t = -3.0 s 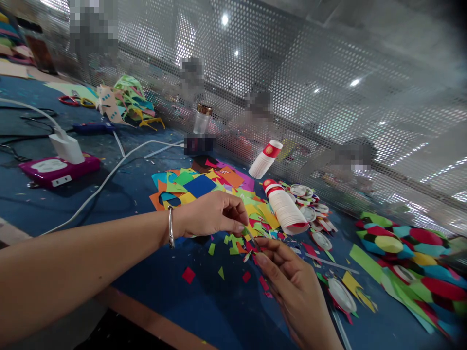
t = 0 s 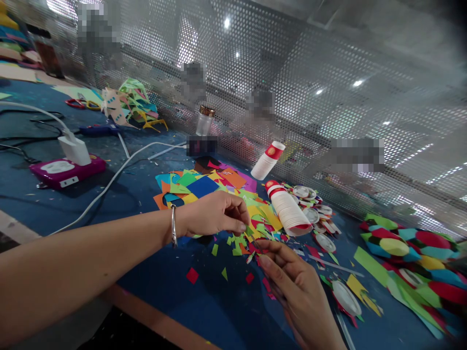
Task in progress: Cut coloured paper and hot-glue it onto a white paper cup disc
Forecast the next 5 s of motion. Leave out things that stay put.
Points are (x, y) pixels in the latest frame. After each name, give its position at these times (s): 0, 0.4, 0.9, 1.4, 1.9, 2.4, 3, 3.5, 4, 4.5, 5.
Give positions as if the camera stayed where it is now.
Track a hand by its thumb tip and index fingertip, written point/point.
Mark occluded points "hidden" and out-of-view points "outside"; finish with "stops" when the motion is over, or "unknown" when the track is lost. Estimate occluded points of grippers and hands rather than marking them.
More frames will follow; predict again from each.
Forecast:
small green paper piece: hidden hidden hidden hidden hidden hidden (247, 222) (250, 233) (247, 234) stops
left hand: (248, 231)/(247, 226) (249, 234)/(247, 228) (249, 235)/(247, 228) (241, 226)/(242, 222) (233, 248)/(234, 249) (236, 255)/(242, 256) (249, 221)/(246, 217) (254, 232)/(250, 226) (247, 233)/(249, 227) (245, 236)/(246, 228) (244, 237)/(245, 228)

